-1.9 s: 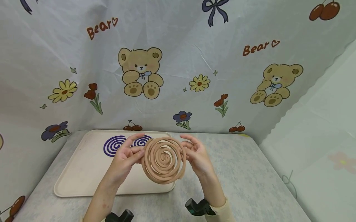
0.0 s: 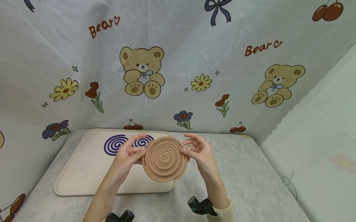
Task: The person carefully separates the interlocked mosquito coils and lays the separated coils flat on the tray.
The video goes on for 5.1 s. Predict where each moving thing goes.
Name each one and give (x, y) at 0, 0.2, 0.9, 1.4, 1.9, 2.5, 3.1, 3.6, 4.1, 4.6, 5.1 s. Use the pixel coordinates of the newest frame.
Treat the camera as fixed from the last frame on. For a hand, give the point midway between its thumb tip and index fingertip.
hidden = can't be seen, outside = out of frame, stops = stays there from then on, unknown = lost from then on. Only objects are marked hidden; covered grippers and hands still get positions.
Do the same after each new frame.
tan spiral mosquito coil: (165, 159) (163, 159) (162, 158) (164, 157) (162, 160) (156, 161) (161, 159) (154, 160) (141, 152) (134, 150) (121, 150)
tan spiral mosquito coil: (166, 158) (164, 158) (163, 157) (165, 156) (163, 159) (159, 160) (162, 158) (159, 157) (160, 150) (162, 147) (157, 149)
left hand: (148, 143) (147, 141) (146, 141) (148, 141) (147, 141) (142, 139) (148, 144) (141, 142) (128, 137) (121, 135) (108, 136)
right hand: (185, 142) (184, 144) (184, 144) (185, 140) (182, 144) (175, 148) (181, 145) (176, 143) (179, 140) (179, 140) (175, 143)

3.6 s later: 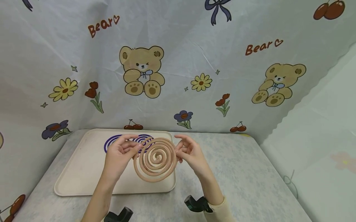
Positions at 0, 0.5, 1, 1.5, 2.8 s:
tan spiral mosquito coil: (154, 160) (141, 152) (135, 150) (121, 150) (105, 167)
tan spiral mosquito coil: (159, 157) (160, 150) (162, 147) (157, 149) (144, 165)
left hand: (141, 142) (128, 137) (121, 135) (108, 136) (95, 155)
right hand: (176, 143) (180, 140) (180, 140) (175, 143) (159, 159)

